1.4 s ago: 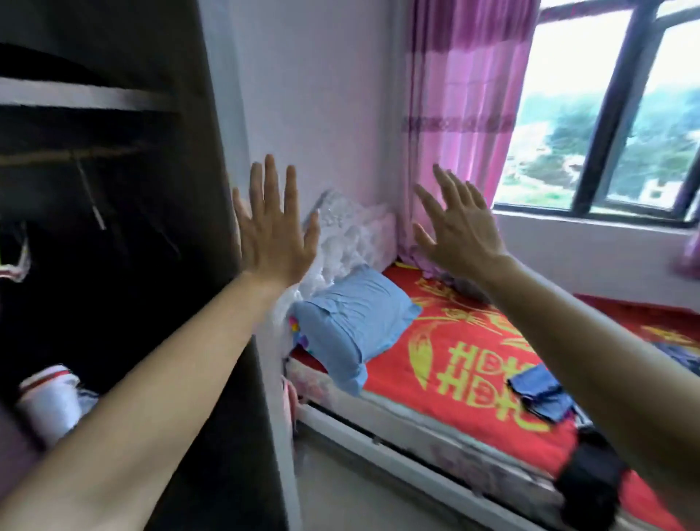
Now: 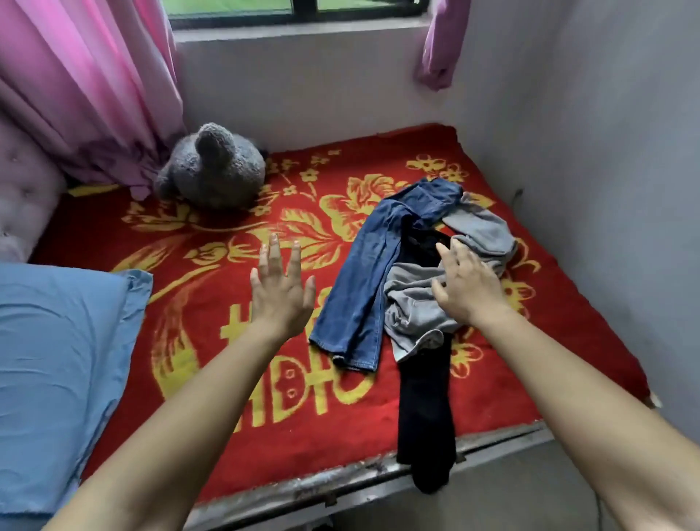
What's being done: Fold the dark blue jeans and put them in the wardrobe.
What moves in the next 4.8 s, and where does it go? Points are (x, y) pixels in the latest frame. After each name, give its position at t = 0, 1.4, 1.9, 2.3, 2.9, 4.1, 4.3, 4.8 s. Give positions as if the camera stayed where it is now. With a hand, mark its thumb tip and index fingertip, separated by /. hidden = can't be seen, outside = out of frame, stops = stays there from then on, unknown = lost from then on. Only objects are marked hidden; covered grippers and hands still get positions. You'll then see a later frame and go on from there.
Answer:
dark blue jeans: (374, 252) (346, 325) (353, 327) (346, 334) (349, 375) (355, 433) (355, 424) (356, 408)
left hand: (312, 277)/(292, 243) (271, 414)/(260, 409) (328, 351)/(316, 348) (326, 342)/(317, 349) (343, 351)/(339, 340) (330, 331)/(328, 332) (320, 355)/(318, 339) (304, 371)/(310, 360)
right hand: (433, 280)/(442, 244) (336, 418)/(342, 419) (358, 306)/(365, 314) (358, 330)/(362, 335) (373, 329)/(377, 338) (359, 313)/(360, 327) (346, 332)/(350, 324) (366, 332)/(368, 336)

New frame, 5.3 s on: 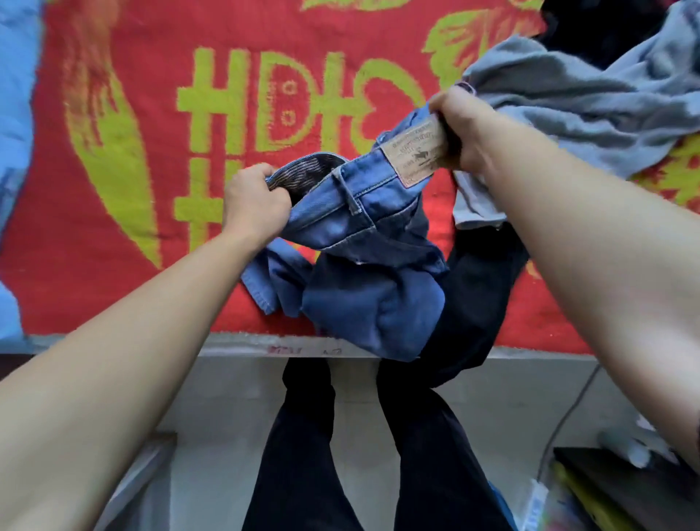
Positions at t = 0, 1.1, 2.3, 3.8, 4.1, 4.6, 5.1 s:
dark blue jeans: (361, 235) hidden hidden (327, 269) (327, 278) (312, 289) (315, 258)

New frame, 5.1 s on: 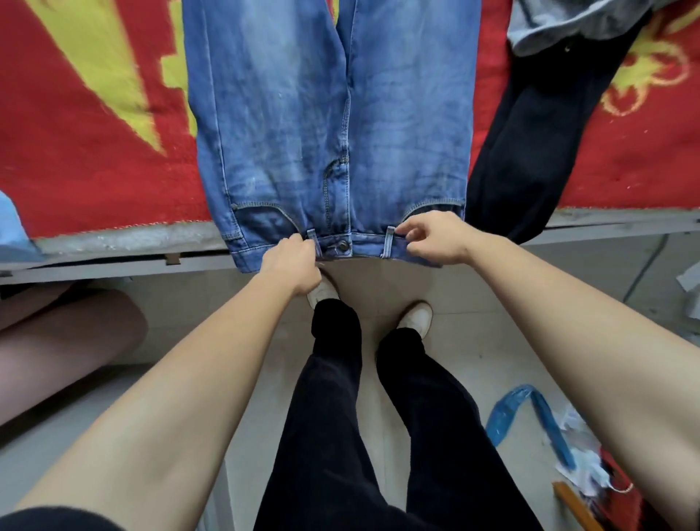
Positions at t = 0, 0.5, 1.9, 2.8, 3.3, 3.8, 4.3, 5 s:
dark blue jeans: (339, 109) (340, 113) (257, 58) (260, 20) outside outside outside outside
left hand: (311, 263)/(306, 256) (433, 198)/(436, 194) (203, 182)/(199, 168) (225, 35)/outside (240, 14)/outside (240, 18)/outside outside outside
right hand: (418, 247)/(397, 233) (484, 72)/(478, 80) (197, 51)/(211, 46) outside outside outside outside outside

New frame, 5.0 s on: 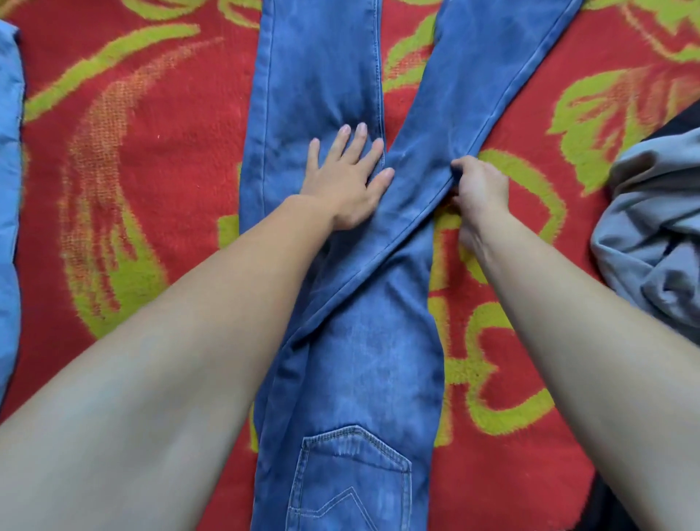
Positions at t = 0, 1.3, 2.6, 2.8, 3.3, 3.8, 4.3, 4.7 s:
dark blue jeans: (366, 246) (332, 218) (332, 156) (327, 151) (325, 250) (333, 304) (328, 322) (336, 351)
left hand: (387, 170)/(377, 142) (297, 129)/(221, 62) (300, 107)/(239, 41) (299, 110)/(240, 42) (184, 123)/(197, 121) (284, 161)/(279, 182) (296, 312)/(263, 270) (285, 454)/(243, 422)
right hand: (450, 165)/(451, 168) (334, 84)/(344, 64) outside outside (357, 122)/(358, 95) (357, 183)/(393, 191) (360, 308)/(373, 265) (387, 405)/(421, 363)

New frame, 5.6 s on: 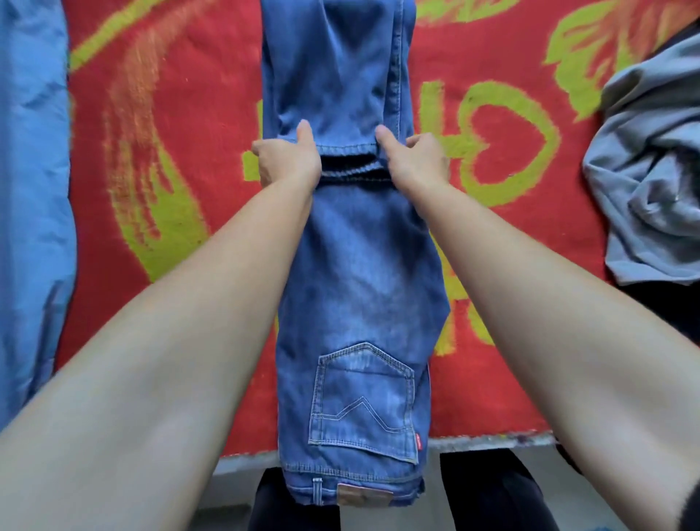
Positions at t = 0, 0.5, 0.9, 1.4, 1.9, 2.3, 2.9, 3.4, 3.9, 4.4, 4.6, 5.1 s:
dark blue jeans: (355, 235) (349, 238) (347, 213) (347, 203) (347, 219) (349, 209) (350, 315) (349, 311) (358, 270) (345, 201) (343, 228) (351, 334)
left hand: (298, 120)/(278, 150) (299, 165)/(302, 192) outside/(266, 10) (286, 32)/outside (310, 61)/(244, 40) (291, 57)/(281, 21) (259, 333)/(282, 317) (326, 272)/(299, 227) (317, 187)/(330, 179) (299, 130)/(285, 86) (269, 180)/(258, 129) (243, 430)/(281, 378)
right hand: (381, 124)/(397, 153) (387, 145)/(387, 155) outside/(397, 16) (353, 51)/outside (355, 39)/(409, 25) (388, 23)/(387, 2) (448, 317)/(421, 296) (366, 291)/(381, 237) (396, 164)/(385, 168) (417, 130)/(414, 71) (424, 192)/(425, 122) (439, 418)/(397, 379)

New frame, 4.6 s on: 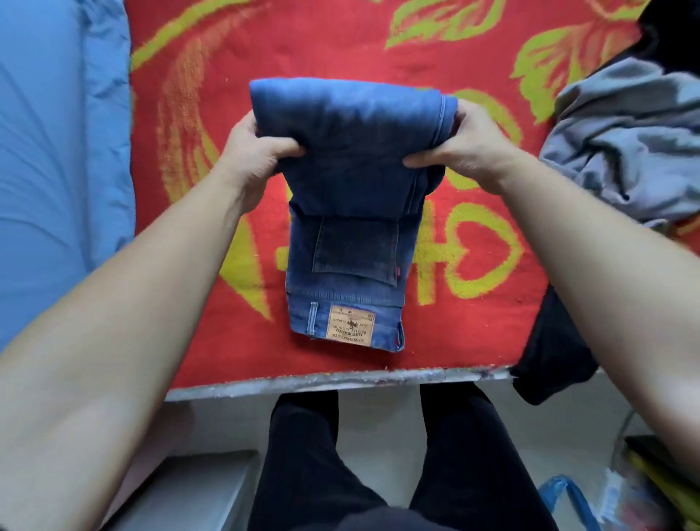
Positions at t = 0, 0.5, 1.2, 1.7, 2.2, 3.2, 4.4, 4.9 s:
dark blue jeans: (352, 197) (354, 282) (360, 271) (357, 277) (359, 273) outside hidden hidden
left hand: (303, 160)/(297, 124) (271, 352)/(299, 316) (348, 270)/(340, 239) (337, 347)/(329, 311) (340, 320)/(337, 288) unknown
right hand: (410, 172)/(412, 123) (418, 345)/(388, 317) (380, 265)/(399, 236) (379, 325)/(401, 314) (387, 304)/(388, 303) unknown

